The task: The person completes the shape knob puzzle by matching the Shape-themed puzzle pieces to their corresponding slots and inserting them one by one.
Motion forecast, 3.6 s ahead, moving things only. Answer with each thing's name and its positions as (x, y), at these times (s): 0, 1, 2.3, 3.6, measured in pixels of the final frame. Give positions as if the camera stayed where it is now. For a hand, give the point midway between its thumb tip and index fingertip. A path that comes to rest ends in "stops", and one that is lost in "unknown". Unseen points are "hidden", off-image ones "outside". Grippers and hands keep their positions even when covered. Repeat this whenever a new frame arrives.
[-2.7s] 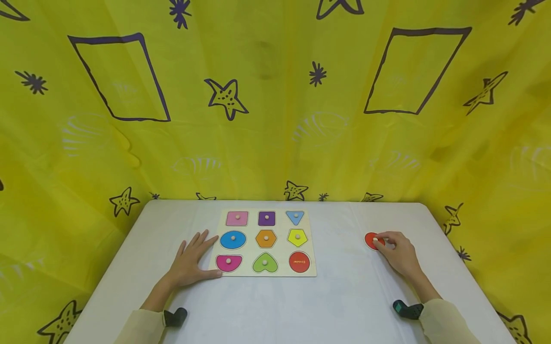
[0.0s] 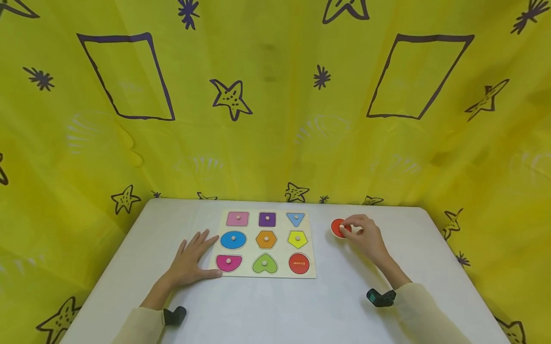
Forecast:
red circle puzzle piece with knob: (341, 228) (317, 247) (300, 263) (300, 263)
right hand: (346, 228) (320, 247) (303, 265) (302, 264)

